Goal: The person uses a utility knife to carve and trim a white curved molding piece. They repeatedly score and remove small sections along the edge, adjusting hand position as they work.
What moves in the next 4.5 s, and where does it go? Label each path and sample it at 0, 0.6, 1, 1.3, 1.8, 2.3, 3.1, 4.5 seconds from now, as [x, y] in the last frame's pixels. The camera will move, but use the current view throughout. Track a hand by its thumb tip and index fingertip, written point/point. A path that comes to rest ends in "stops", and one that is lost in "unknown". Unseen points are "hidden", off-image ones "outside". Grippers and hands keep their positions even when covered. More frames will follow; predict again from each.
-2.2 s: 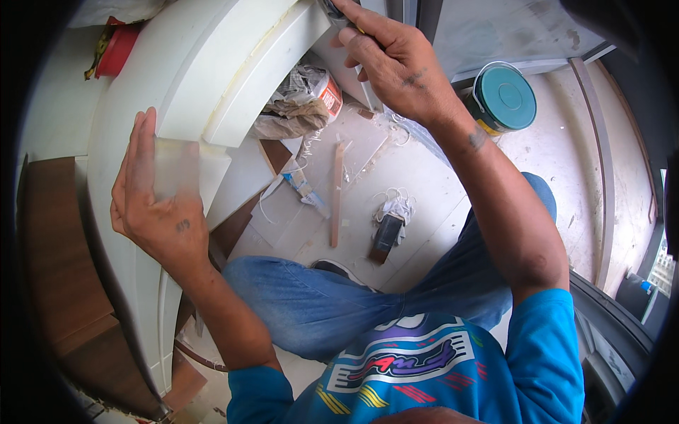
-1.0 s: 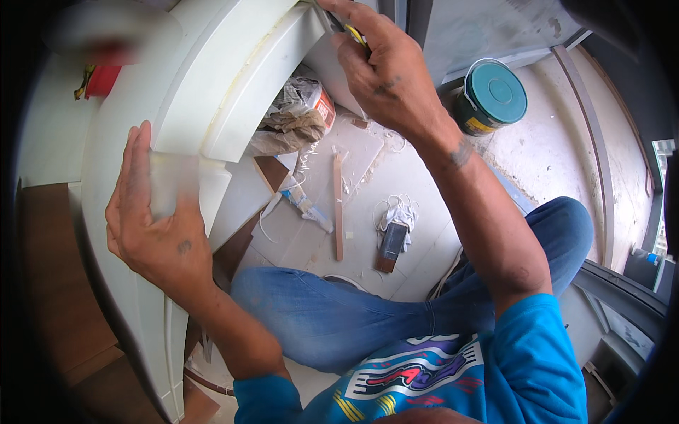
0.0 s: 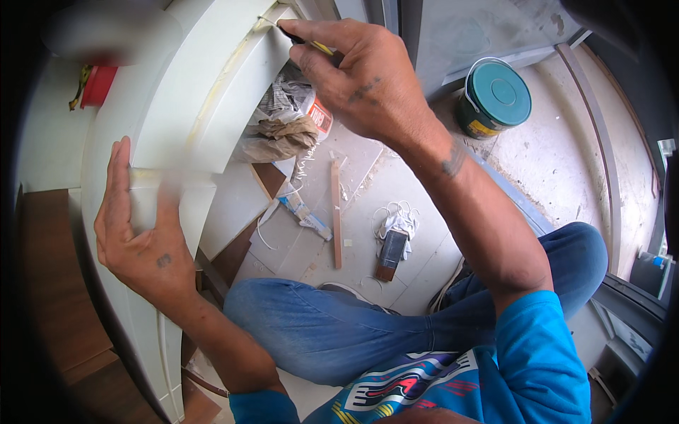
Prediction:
black and yellow utility knife: [316, 48] [314, 23] [312, 23] [304, 46] [315, 26] [314, 27] [314, 27] [237, 144]
right hand: [302, 46]/[292, 19] [310, 32]/[313, 18] [308, 31]/[309, 19] [301, 46]/[299, 31] [305, 34]/[305, 23] [306, 30]/[304, 19] [305, 34]/[303, 23] [237, 155]/[235, 140]

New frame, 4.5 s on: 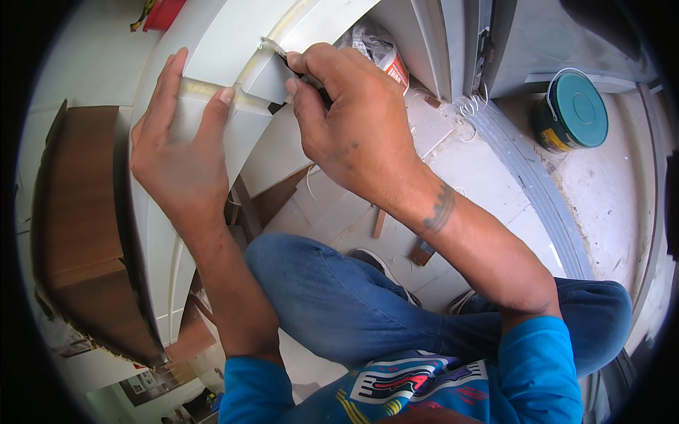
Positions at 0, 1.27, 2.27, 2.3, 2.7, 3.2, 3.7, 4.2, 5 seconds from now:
black and yellow utility knife: [304, 77] outside [314, 76] [311, 80] [285, 97] [291, 120] [372, 60] [347, 66] [460, 24]
left hand: [223, 95]/[187, 55] [218, 99]/[186, 56] [224, 99]/[188, 57] [223, 98]/[188, 56] [224, 95]/[190, 53] [221, 97]/[186, 54] outside [360, 24]/[329, 0] [314, 105]/[315, 95]
right hand: [302, 88]/[303, 73] outside [306, 80]/[309, 63] [303, 82]/[307, 65] [280, 109]/[282, 92] [289, 131]/[288, 112] [368, 70]/[367, 55] [350, 79]/[349, 66] [469, 5]/outside

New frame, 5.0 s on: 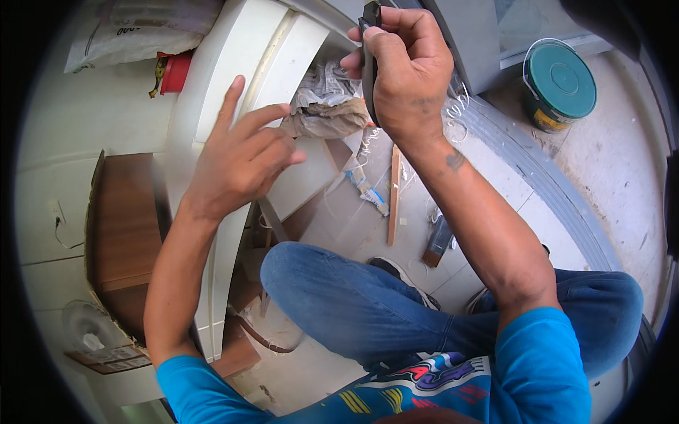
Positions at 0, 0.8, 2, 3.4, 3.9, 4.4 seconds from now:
black and yellow utility knife: [370, 51] [330, 46] [316, 50] [325, 30] [324, 28] [315, 53]
left hand: [288, 144]/[284, 138] [270, 45]/[241, 11] [223, 148]/[199, 88] [220, 152]/[199, 89] stops
right hand: [369, 32]/[371, 21] [323, 52]/[324, 36] [311, 49]/[308, 40] [319, 35]/[315, 30] [317, 33]/[318, 26] [309, 56]/[308, 50]

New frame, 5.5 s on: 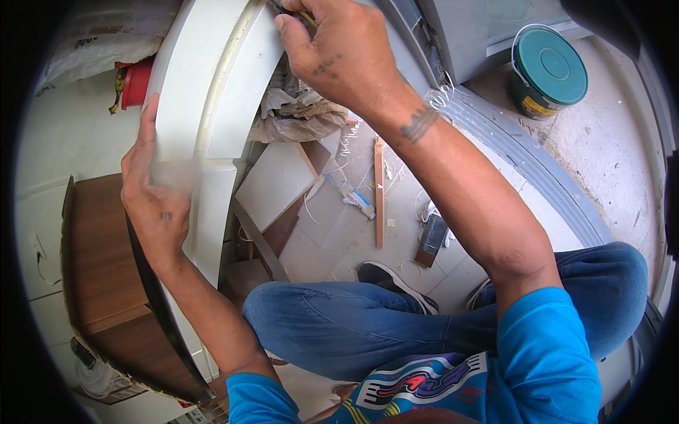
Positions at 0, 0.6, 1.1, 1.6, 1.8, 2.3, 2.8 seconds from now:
black and yellow utility knife: [299, 16] [299, 14] [297, 19] [303, 16] [292, 26] [266, 74] [245, 132]
right hand: [286, 24]/[293, 16] [284, 15]/[291, 11] [285, 26]/[289, 23] [283, 17]/[289, 14] [279, 35]/[285, 31] [260, 81]/[266, 77] [242, 140]/[244, 132]

